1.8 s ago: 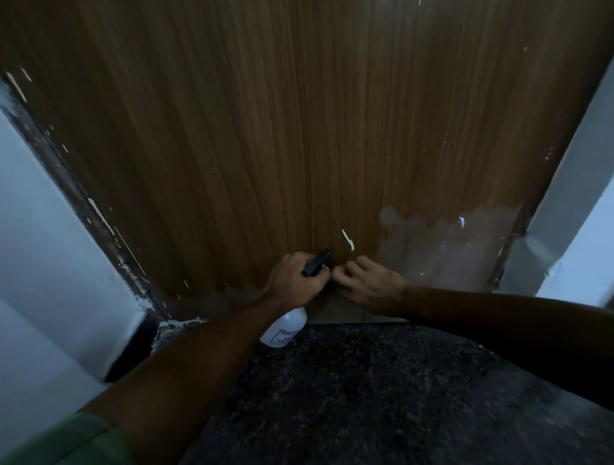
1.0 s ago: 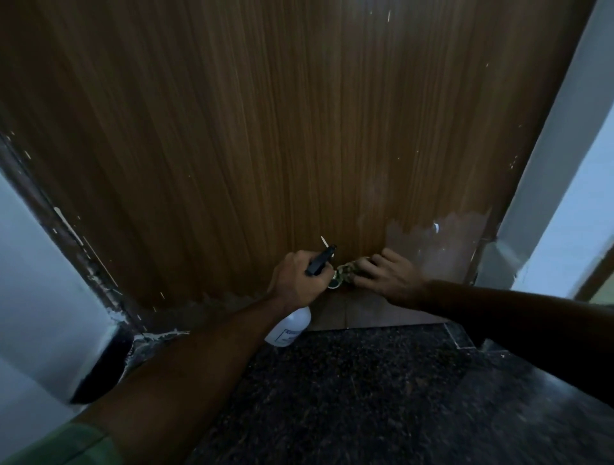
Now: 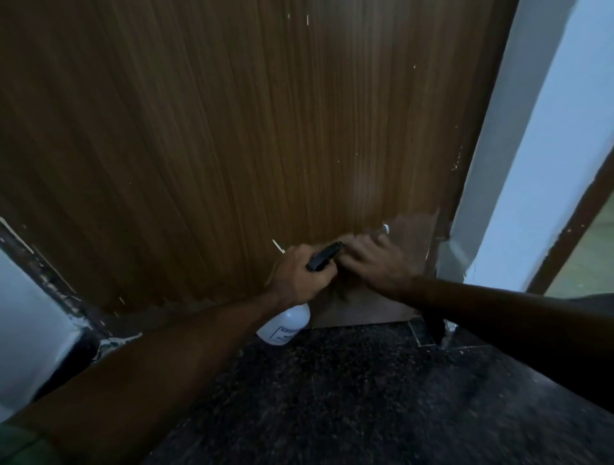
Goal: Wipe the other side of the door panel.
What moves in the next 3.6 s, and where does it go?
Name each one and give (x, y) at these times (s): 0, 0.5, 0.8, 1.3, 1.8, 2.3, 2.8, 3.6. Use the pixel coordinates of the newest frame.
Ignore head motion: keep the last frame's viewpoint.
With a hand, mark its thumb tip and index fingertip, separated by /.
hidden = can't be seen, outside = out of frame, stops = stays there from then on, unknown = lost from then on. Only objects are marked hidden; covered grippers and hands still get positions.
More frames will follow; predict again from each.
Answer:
white spray bottle with black nozzle: (292, 311) (341, 290) (330, 293) (331, 293) (344, 299) (335, 348) (332, 345) (318, 353)
checked brown cloth: (345, 251) (384, 217) (380, 248) (391, 203) (406, 223) (400, 247) (397, 279) (369, 322)
left hand: (334, 262)/(322, 275) (374, 235)/(365, 252) (365, 242)/(355, 257) (368, 241)/(356, 258) (385, 254)/(369, 266) (387, 306)/(368, 308) (377, 305)/(357, 311) (356, 311)/(343, 318)
right hand: (355, 260)/(340, 250) (399, 244)/(389, 218) (413, 267)/(387, 244) (404, 236)/(396, 206) (423, 246)/(415, 225) (413, 272)/(409, 250) (419, 306)/(405, 285) (393, 326)/(382, 324)

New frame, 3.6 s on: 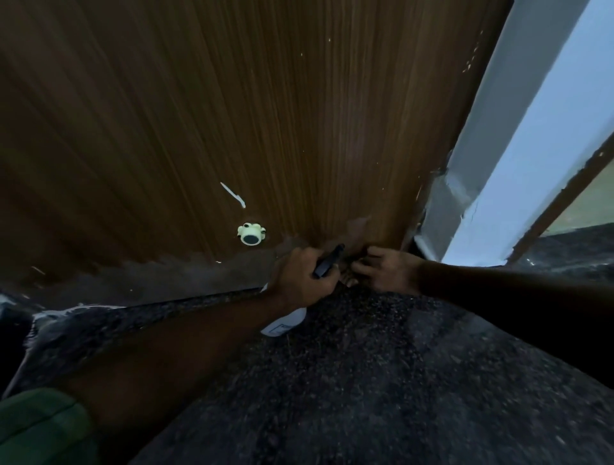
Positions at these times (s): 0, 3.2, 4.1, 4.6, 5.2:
white spray bottle with black nozzle: (291, 314) (108, 371) (62, 380) (38, 398) outside
checked brown cloth: (349, 272) (195, 276) (101, 249) (77, 279) (87, 312)
left hand: (334, 264)/(319, 273) (158, 308)/(138, 304) (111, 302)/(94, 318) (73, 309)/(66, 323) (19, 314)/(13, 335)
right hand: (375, 275)/(363, 273) (208, 275)/(195, 272) (130, 254)/(116, 241) (103, 285)/(85, 268) (103, 312)/(104, 303)

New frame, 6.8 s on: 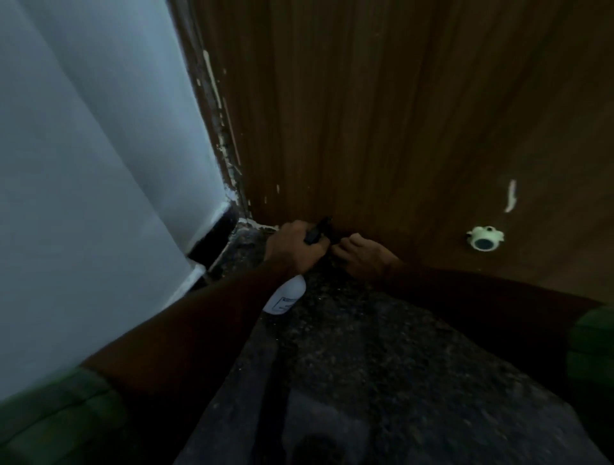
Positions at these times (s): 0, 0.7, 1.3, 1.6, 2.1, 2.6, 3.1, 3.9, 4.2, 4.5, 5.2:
white spray bottle with black nozzle: (290, 287) (369, 300) hidden hidden hidden hidden hidden hidden hidden hidden hidden
left hand: (329, 237)/(314, 248) (400, 246)/(389, 256) unknown
right hand: (347, 264)/(335, 251) (425, 284)/(421, 282) unknown

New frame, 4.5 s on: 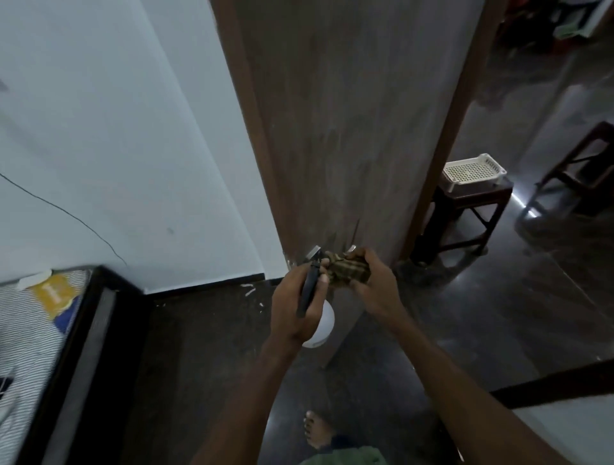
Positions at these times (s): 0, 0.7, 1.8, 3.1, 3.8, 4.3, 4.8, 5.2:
white spray bottle with black nozzle: (319, 318) (308, 245) (334, 239) (527, 282) outside outside outside outside
checked brown cloth: (347, 268) (316, 209) (331, 214) (500, 257) (597, 255) (607, 246) (596, 241) (602, 245)
brown wooden door: (350, 149) (310, 101) (322, 104) (467, 132) (591, 134) (609, 133) (592, 139) (581, 145)
left hand: (320, 274)/(323, 269) (304, 207)/(305, 214) (310, 205)/(311, 217) (493, 255)/(474, 276) (603, 256)/(585, 277) (609, 262)/(601, 273) (591, 260)/(583, 281) (582, 284)/(579, 304)
right hand: (349, 283)/(350, 259) (324, 220)/(320, 202) (348, 214)/(329, 204) (505, 244)/(481, 255) (590, 246)/(583, 247) (603, 241)/(592, 234) (595, 236)/(580, 229) (600, 241)/(586, 235)

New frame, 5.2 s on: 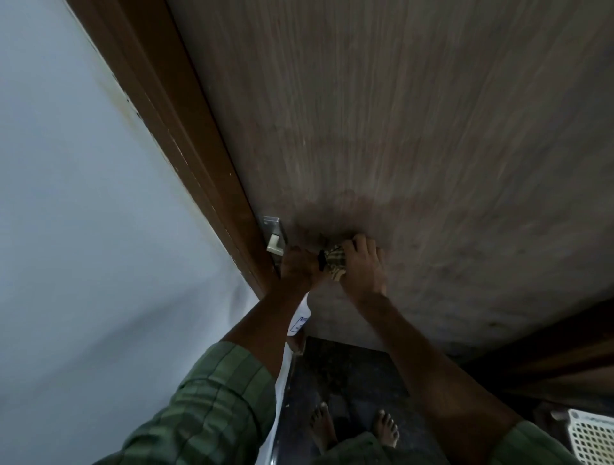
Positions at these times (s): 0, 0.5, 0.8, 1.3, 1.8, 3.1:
white spray bottle with black nozzle: (301, 309) (299, 319) (304, 302) (309, 296) (386, 303) outside
checked brown cloth: (335, 261) (325, 260) (324, 242) (332, 241) (423, 271) outside
left hand: (318, 264)/(307, 255) (329, 269)/(315, 260) (324, 253)/(314, 256) (323, 247)/(318, 250) (409, 268)/(398, 264) outside
right hand: (342, 276)/(347, 253) (328, 280)/(334, 253) (328, 264)/(336, 242) (336, 262)/(343, 239) (420, 297)/(433, 282) outside

